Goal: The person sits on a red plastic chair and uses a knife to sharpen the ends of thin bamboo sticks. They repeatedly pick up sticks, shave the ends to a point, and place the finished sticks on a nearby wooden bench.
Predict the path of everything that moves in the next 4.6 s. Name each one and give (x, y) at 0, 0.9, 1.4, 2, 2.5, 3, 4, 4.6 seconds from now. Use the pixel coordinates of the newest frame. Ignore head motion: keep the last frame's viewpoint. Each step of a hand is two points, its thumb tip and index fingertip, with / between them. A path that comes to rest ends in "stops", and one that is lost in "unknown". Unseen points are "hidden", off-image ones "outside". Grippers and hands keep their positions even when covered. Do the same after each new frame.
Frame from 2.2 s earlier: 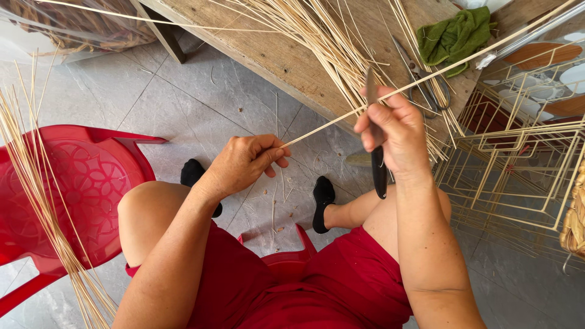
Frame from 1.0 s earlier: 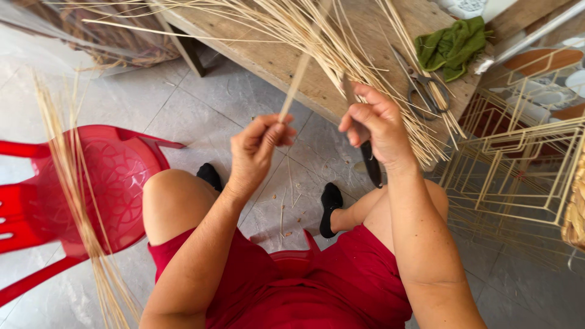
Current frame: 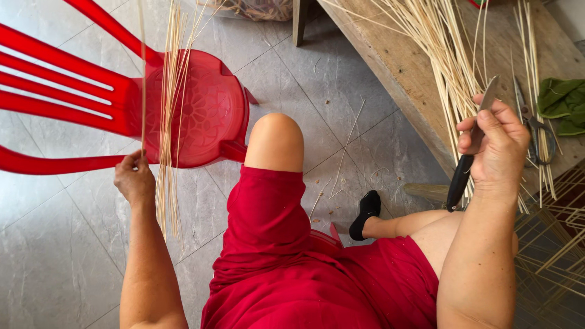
black-handled knife: (473, 144) (506, 99) (476, 98) (488, 94) (485, 93) (494, 88) (534, 89) (524, 97)
thin bamboo stick: hidden hidden hidden hidden hidden (475, 41) (491, 37) (424, 14)
thin bamboo stick: hidden hidden hidden hidden hidden (470, 43) (487, 35) (423, 9)
left hand: (143, 154)/(141, 151) (411, 94)/(423, 75) (437, 106)/(459, 64) (441, 104)/(459, 74) (439, 101)/(452, 72) (437, 101)/(450, 72) (467, 84)/(470, 60) outside
right hand: (482, 110)/(478, 103) (497, 91)/(494, 92) (468, 98)/(464, 91) (472, 90)/(480, 87) (470, 92)/(473, 93) (480, 88)/(483, 88) (508, 84)/(509, 84) (498, 95)/(499, 93)

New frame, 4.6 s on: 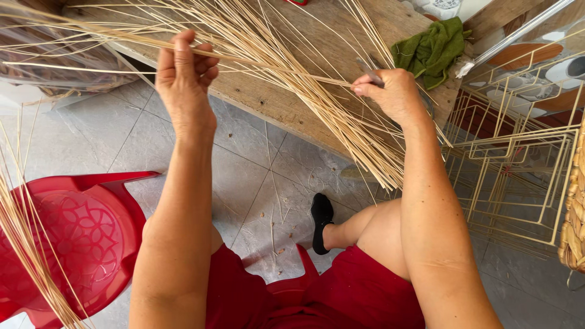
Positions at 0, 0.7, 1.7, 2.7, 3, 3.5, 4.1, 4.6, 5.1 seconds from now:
black-handled knife: (377, 80) (426, 77) (334, 119) (332, 128) (326, 131) (322, 132) (348, 88) (364, 96) (364, 96)
thin bamboo stick: (233, 59) (202, 57) (243, 101) (281, 73) (293, 101) (288, 98) (250, 117) (252, 118) (258, 117)
thin bamboo stick: (229, 56) (197, 59) (226, 90) (226, 108) (237, 110) (240, 106) (248, 108) (251, 104) (258, 103)
left hand: (182, 42)/(197, 39) (95, 60)/(104, 53) (230, 83)/(233, 75) (201, 84)/(208, 76) (236, 99)/(244, 93) (246, 103)/(253, 97) (251, 102)/(259, 93) (255, 108)/(263, 99) (262, 108)/(269, 99)
right hand: (354, 89)/(355, 86) (401, 78)/(402, 74) (309, 126)/(310, 121) (304, 114)/(299, 118) (297, 118)/(294, 117) (293, 122)/(292, 121) (330, 88)/(332, 85) (405, 69)/(402, 66) (400, 99)/(403, 97)

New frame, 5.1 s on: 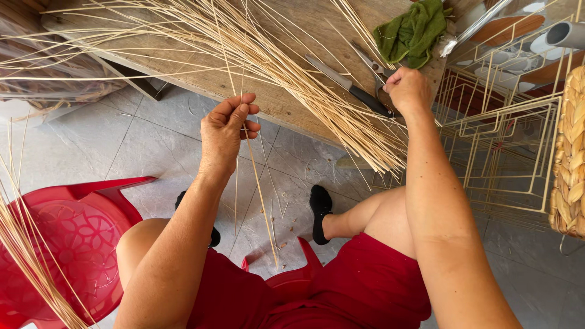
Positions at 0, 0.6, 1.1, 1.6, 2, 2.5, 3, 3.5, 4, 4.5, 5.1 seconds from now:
metal scissors: (381, 73) (381, 73) (381, 71) (408, 34) (353, 70) (344, 67) (396, 81) (394, 98) (378, 109) stops
thin bamboo stick: (242, 114) (244, 117) (243, 119) (242, 113) (232, 104) (231, 102) (213, 102) (226, 108) (232, 109) (229, 110) (192, 88)
thin bamboo stick: (241, 101) (243, 102) (242, 103) (250, 101) (247, 98) (242, 107) (223, 98) (222, 104) (241, 116) (254, 128) (371, 88)
left hand: (245, 105)/(252, 96) (247, 107)/(253, 98) (245, 106)/(253, 99) (250, 112)/(257, 104) (242, 111)/(247, 102) (239, 116)/(244, 105) (223, 109)/(229, 98) (229, 103)/(234, 94) (240, 107)/(242, 98) (233, 102)/(234, 94) (202, 87)/(205, 77)
right hand: (384, 86)/(387, 85) (393, 96)/(400, 85) (393, 92)/(402, 74) (403, 66)/(414, 51) (345, 99)/(351, 61) (339, 91)/(337, 70) (391, 96)/(394, 81) (395, 112)/(397, 93) (355, 97)/(351, 88) (261, 145)/(267, 145) (362, 75)/(356, 77)

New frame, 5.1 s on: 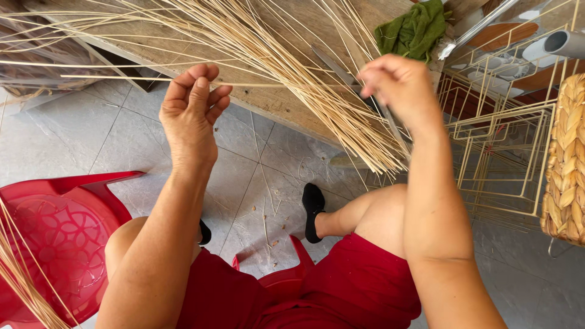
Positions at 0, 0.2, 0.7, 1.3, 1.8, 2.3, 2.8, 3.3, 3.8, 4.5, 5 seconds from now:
black-handled knife: (351, 82) (351, 82) (351, 82) (351, 82) (366, 57) (303, 165) (304, 235) (336, 233) (353, 240) (403, 289) (331, 285)
thin bamboo stick: (192, 81) (198, 89) (212, 96) (225, 96) (236, 102) (255, 114) (246, 147) (291, 212) (302, 217) (311, 240) (314, 246)
thin bamboo stick: (375, 87) (409, 50) hidden hidden hidden hidden hidden hidden hidden hidden hidden
left hand: (203, 80)/(206, 70) (207, 87)/(204, 72) (208, 89)/(157, 61) (232, 103)/(227, 84) (245, 109)/(245, 101) (261, 120)/(260, 113) (247, 137)/(241, 111) (298, 214)/(301, 200) (307, 221)/(314, 211) (306, 239)/(309, 231) (310, 252)/(314, 241)
right hand: (365, 73)/(360, 75) (410, 49)/(408, 49) (356, 83)/(361, 83) (353, 94)/(358, 82) (371, 68)/(373, 49) (291, 172)/(293, 177) (301, 230)/(295, 228) (335, 228)/(327, 195) (365, 230)/(336, 190) (402, 267)/(409, 206) (326, 270)/(323, 234)

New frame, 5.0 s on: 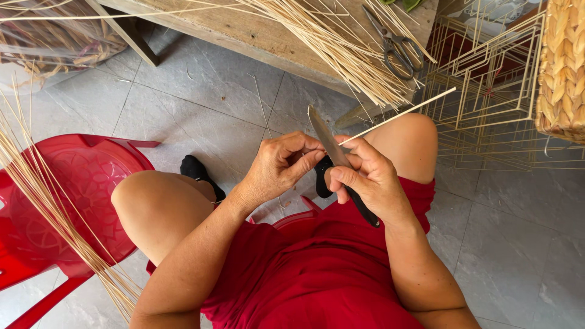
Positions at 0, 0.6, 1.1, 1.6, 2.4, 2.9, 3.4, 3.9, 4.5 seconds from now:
black-handled knife: (342, 165) (348, 161) (396, 143) (456, 120) (313, 157) (314, 158) (348, 135) (442, 102) (383, 124)
thin bamboo stick: (324, 151) (325, 157) (315, 157) (280, 130) (296, 132) (300, 138) (299, 145) (289, 139) (286, 134)
left hand: (321, 156)/(324, 149) (319, 162)/(320, 159) (310, 162)/(309, 160) (277, 135)/(280, 138) (292, 137)/(290, 136) (296, 145)/(293, 144) (298, 150)/(297, 148) (285, 143)/(285, 145) (283, 139)/(282, 140)
right hand: (336, 170)/(332, 140) (344, 164)/(339, 142) (394, 142)/(387, 124) (448, 119)/(441, 100) (306, 150)/(298, 119) (309, 149)/(301, 133) (343, 122)/(333, 116) (446, 77)/(437, 71) (378, 114)/(414, 55)

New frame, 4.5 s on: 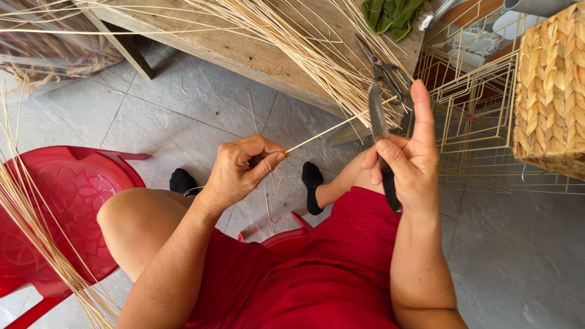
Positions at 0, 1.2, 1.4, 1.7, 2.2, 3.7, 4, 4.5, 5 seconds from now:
black-handled knife: (383, 148) (381, 143) (372, 143) (312, 185) (298, 200) (316, 171) (319, 169) (350, 150) (391, 132)
thin bamboo stick: (287, 152) (285, 143) (285, 143) (286, 140) (229, 105) (375, 94) (375, 95) (375, 104) (374, 115)
left hand: (284, 156)/(283, 157) (281, 150)/(278, 145) (281, 149)/(278, 145) (283, 146)/(282, 141) (233, 111)/(239, 105) (293, 159)/(296, 158) (293, 161)/(298, 159) (291, 165)/(294, 164) (280, 166)/(284, 162)
right hand: (379, 139)/(414, 85) (371, 133)/(374, 88) (361, 141)/(355, 107) (308, 187)/(291, 164) (294, 189)/(276, 165) (310, 163)/(300, 145) (315, 161)/(304, 145) (346, 139)/(334, 129) (392, 117)/(381, 104)

